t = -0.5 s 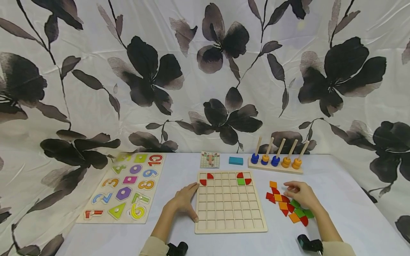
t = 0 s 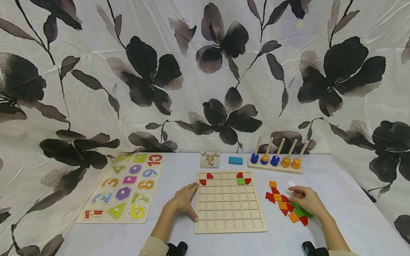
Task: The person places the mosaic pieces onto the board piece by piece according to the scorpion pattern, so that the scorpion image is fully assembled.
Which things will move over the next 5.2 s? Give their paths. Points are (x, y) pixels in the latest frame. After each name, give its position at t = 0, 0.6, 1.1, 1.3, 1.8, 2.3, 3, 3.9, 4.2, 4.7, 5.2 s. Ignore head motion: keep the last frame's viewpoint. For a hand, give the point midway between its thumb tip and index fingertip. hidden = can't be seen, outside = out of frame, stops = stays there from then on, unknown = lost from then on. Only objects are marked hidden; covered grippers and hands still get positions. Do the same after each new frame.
green square tile: (294, 204) (294, 204) (294, 204) (294, 204) (294, 204) (293, 203) (288, 207) (289, 206) (287, 204) (247, 177) (218, 176)
orange square tile: (293, 218) (293, 218) (293, 218) (293, 218) (291, 218) (289, 220) (287, 225) stops
right hand: (281, 193) (287, 194) (295, 202) (293, 204) (288, 203) (286, 203) (285, 202) (280, 204) (280, 204) (242, 175) (214, 173)

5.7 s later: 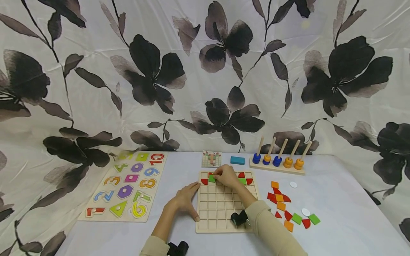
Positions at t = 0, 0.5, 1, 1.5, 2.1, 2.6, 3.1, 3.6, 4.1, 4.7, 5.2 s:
red quarter-circle tile: (286, 198) (286, 198) (286, 198) (286, 198) (286, 198) (285, 199) (286, 198) (273, 183) (240, 177) (219, 180) (218, 182)
right hand: (207, 175) (204, 181) (230, 177) (277, 190) (279, 199) (277, 198) (277, 198) (266, 181) (235, 173) (213, 175) (211, 179)

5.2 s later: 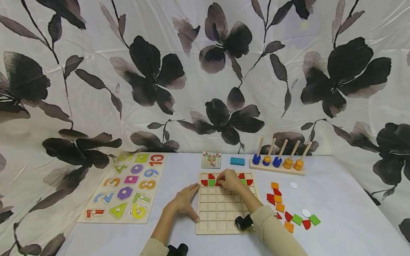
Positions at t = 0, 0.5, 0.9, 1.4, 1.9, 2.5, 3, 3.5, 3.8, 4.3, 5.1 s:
orange square tile: (275, 186) (275, 186) (275, 186) (275, 186) (275, 186) (275, 186) (275, 186) (274, 186) (271, 183) (239, 176) (227, 182)
right hand: (211, 180) (212, 182) (213, 182) (230, 178) (264, 183) (269, 188) (267, 187) (268, 185) (265, 181) (235, 173) (220, 180)

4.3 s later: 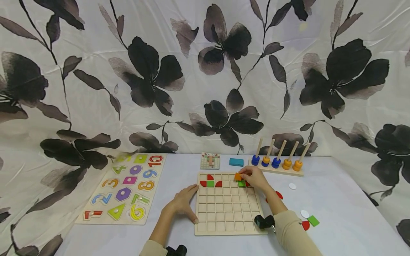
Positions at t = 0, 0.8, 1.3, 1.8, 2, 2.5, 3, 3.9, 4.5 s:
orange square tile: (238, 177) (226, 183) stops
red quarter-circle tile: (279, 195) (279, 195) (279, 195) (279, 194) (278, 194) (278, 194) (276, 192) (251, 179) (234, 179)
right hand: (234, 174) (219, 181) (220, 182) (249, 181) (261, 185) (267, 194) (266, 192) (245, 175) (227, 176)

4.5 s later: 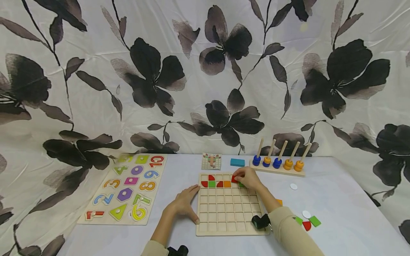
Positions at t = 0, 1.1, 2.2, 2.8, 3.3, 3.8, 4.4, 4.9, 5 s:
orange square tile: (280, 202) (280, 202) (280, 202) (277, 202) (276, 201) (265, 195) (232, 188) (228, 190) (228, 190)
right hand: (228, 176) (231, 183) (275, 203) (270, 203) (269, 200) (257, 192) (226, 184) (221, 187) (221, 189)

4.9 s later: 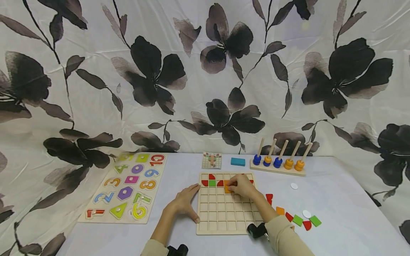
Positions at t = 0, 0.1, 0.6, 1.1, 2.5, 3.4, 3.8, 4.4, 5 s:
orange square tile: (281, 211) (281, 211) (281, 211) (281, 211) (279, 213) (270, 201) (248, 195) (228, 196) (228, 198)
right hand: (221, 186) (222, 189) (232, 195) (262, 199) (270, 212) (262, 198) (242, 191) (222, 191) (222, 194)

